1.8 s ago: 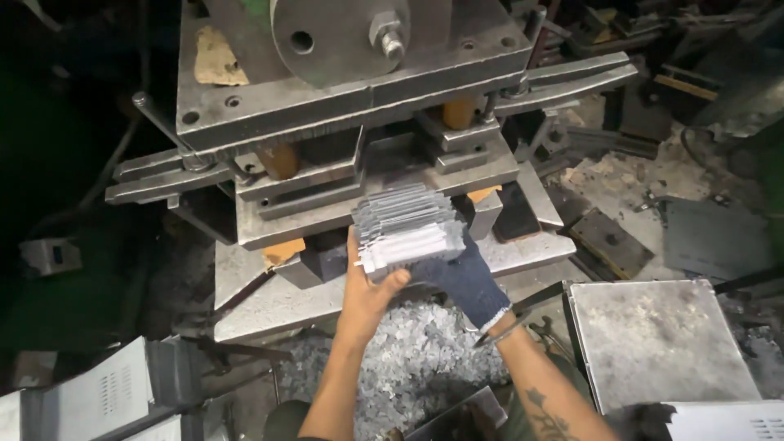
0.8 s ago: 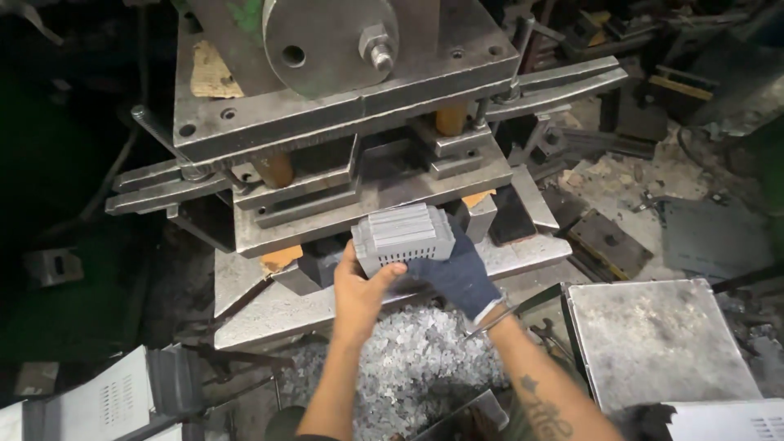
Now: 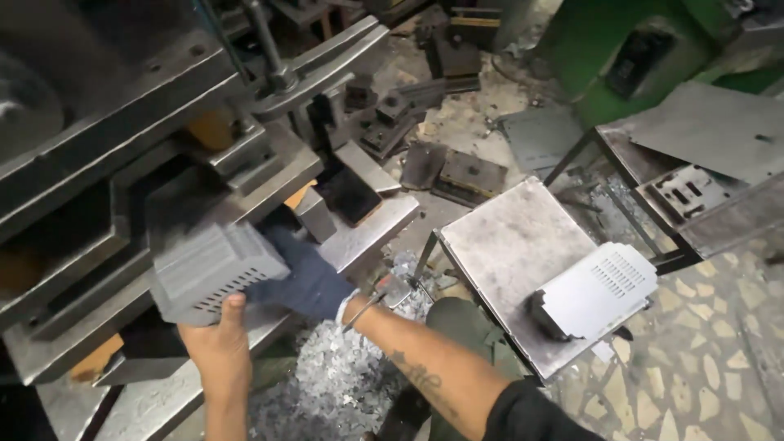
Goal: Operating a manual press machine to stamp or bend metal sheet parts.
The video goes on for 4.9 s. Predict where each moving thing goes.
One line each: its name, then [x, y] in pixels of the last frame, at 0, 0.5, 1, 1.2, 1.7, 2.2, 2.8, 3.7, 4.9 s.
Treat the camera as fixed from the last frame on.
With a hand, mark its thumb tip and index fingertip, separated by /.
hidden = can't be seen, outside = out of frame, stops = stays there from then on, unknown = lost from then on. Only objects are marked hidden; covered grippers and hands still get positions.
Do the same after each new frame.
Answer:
stack of corner-notched slotted plates: [218, 272] [369, 261] [518, 256] [520, 265] [529, 253] [543, 275] [510, 276] [613, 299] [613, 299]
second stack of corner-notched slotted plates: [597, 292] [597, 292] [597, 292] [597, 292] [575, 334] [574, 337] [532, 355] [532, 355] hidden
thick stack of slotted metal sheets: outside outside outside outside outside outside outside outside [278, 288]
left hand: [240, 292]/[217, 275] [335, 268]/[325, 272] [511, 227]/[478, 248] [528, 249]/[489, 225] [524, 260]/[498, 227] [526, 268]/[517, 244] [470, 288]/[441, 281] [213, 322]/[225, 316] [247, 338]/[256, 328]
right hand: [246, 295]/[255, 239] [359, 269]/[358, 262] [508, 259]/[501, 263] [501, 295]/[521, 303] [594, 365]/[630, 369] [593, 385]/[632, 392] [544, 244]/[555, 259] [523, 306]/[526, 292] [314, 302]/[325, 305]

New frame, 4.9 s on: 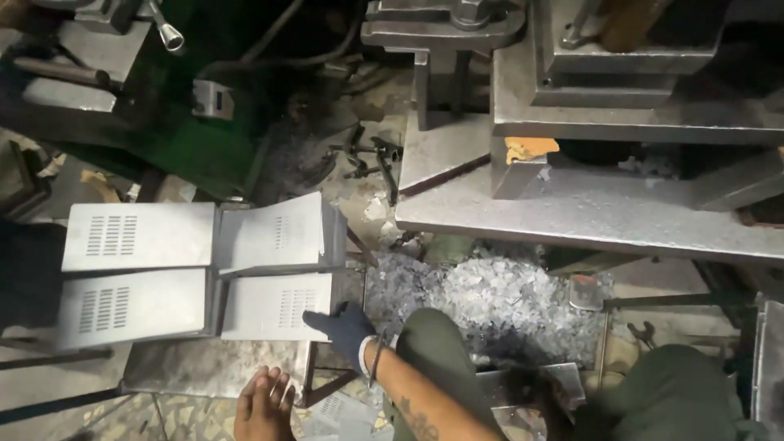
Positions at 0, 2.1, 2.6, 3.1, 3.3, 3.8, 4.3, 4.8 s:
thick stack of slotted metal sheets: [279, 306] outside outside stops
bundle of slotted metal sheets: [274, 235] [274, 235] [274, 235] outside outside outside outside outside
left hand: [261, 383]/[265, 374] outside outside outside outside outside outside outside
right hand: [308, 316]/[318, 320] [441, 395]/[439, 390] outside outside outside outside outside outside

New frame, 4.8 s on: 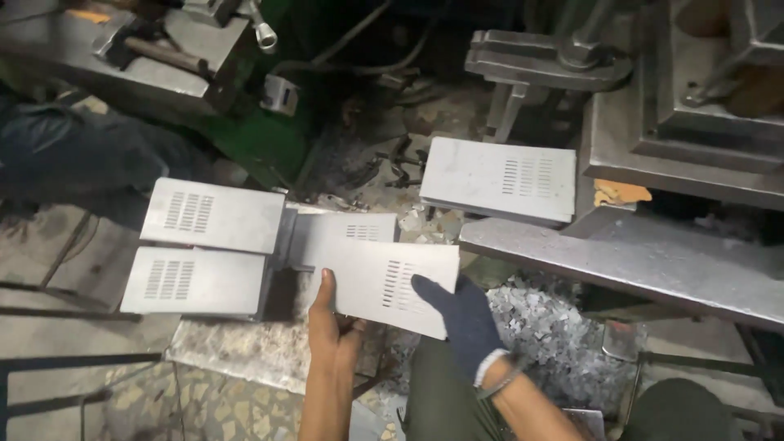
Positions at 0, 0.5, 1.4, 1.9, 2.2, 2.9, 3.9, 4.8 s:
bundle of slotted metal sheets: [386, 284] [485, 192] [493, 177] [501, 173] [504, 173] [498, 172] stops
thin bundle of slotted metal sheets: [213, 217] [213, 217] [213, 217] [213, 217] [213, 217] [213, 217] [216, 216] [229, 193]
left hand: [326, 268]/[348, 269] [427, 153]/[425, 162] [416, 173]/[424, 188] [430, 146]/[427, 168] [443, 141]/[430, 156] [219, 207]/[159, 247] [216, 191]/[156, 246] [231, 204]/[161, 202]
right hand: [424, 286]/[419, 271] [541, 316]/[543, 294] [498, 232]/[506, 171] [509, 221]/[517, 170] [523, 200]/[518, 174] [495, 227]/[513, 171] [494, 232]/[515, 173] [496, 225]/[516, 168]

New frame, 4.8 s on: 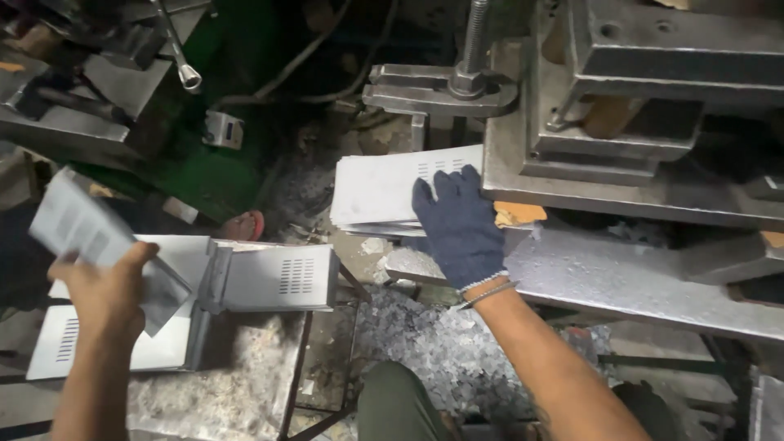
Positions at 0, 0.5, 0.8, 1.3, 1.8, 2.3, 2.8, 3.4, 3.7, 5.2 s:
thin bundle of slotted metal sheets: [108, 251] [384, 198] [395, 188] [402, 187] [394, 179] [403, 183] [401, 183] [406, 180] [396, 184] [402, 194]
small bundle of slotted metal sheets: [165, 263] [165, 263] [165, 263] [165, 263] [165, 263] [165, 263] [165, 263] [165, 263] [165, 263] [123, 271]
left hand: [150, 254]/[74, 261] [373, 256]/[395, 151] [395, 249]/[422, 170] [394, 233]/[403, 159] [305, 128]/[336, 158] [343, 131]/[349, 141] [359, 240]/[399, 139] [374, 213]/[363, 127] [317, 134]/[352, 160] [181, 252]/[125, 301]
right hand: [414, 242]/[421, 185] [439, 308]/[465, 262] [430, 290]/[444, 243] [445, 228]/[437, 191] [425, 246]/[435, 186] [427, 244]/[429, 190] [427, 239]/[443, 185] [447, 241]/[438, 185] [442, 242]/[428, 189] [415, 232]/[436, 190]

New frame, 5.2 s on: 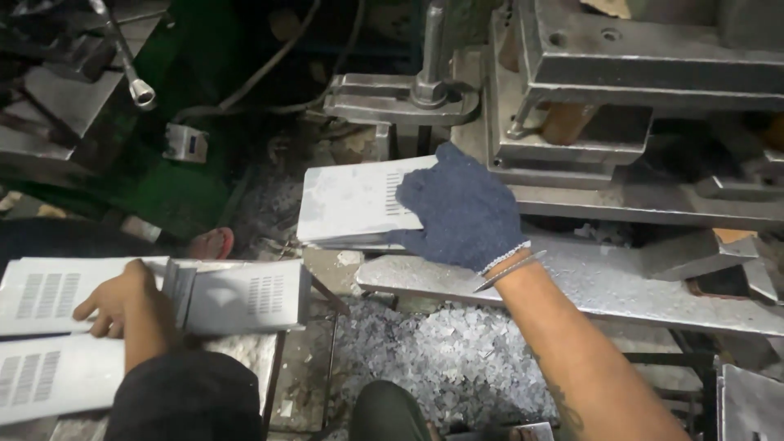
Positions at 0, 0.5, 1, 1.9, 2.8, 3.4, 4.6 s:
small bundle of slotted metal sheets: [76, 294] [107, 300] [100, 299] [83, 299] [364, 208] [337, 216] [365, 187]
single slotted metal sheet: hidden hidden hidden hidden [127, 320] [127, 320] [173, 322]
left hand: [141, 268]/[79, 325] [73, 316]/[77, 353] unknown
right hand: [390, 238]/[409, 195] [399, 239]/[408, 197] [396, 237]/[416, 198] [395, 244]/[413, 195] [389, 242]/[389, 181] [387, 240]/[389, 181] [390, 240]/[401, 189]

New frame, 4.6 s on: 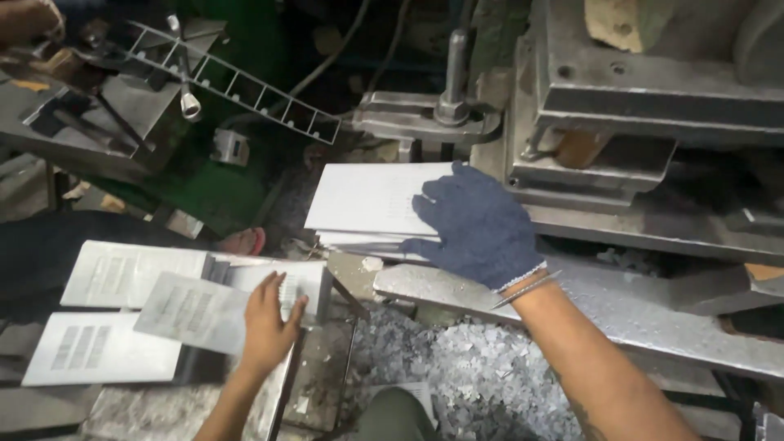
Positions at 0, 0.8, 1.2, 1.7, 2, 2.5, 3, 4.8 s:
single slotted metal sheet: [202, 314] [207, 318] [205, 320] [235, 237] [350, 209] [375, 197] [381, 198] [364, 199]
left hand: [302, 301]/[279, 275] [250, 355]/[261, 304] [236, 345]/[194, 346] [234, 281]/[241, 268] [347, 171]/[323, 159] [311, 159]/[333, 179] [330, 176]/[341, 184] [286, 220]/[294, 229]
right hand: [406, 251]/[420, 202] [408, 249]/[421, 203] [410, 248]/[421, 203] [405, 251]/[424, 192] [399, 260]/[411, 179] [420, 224]/[432, 209] [445, 221]/[447, 189] unknown

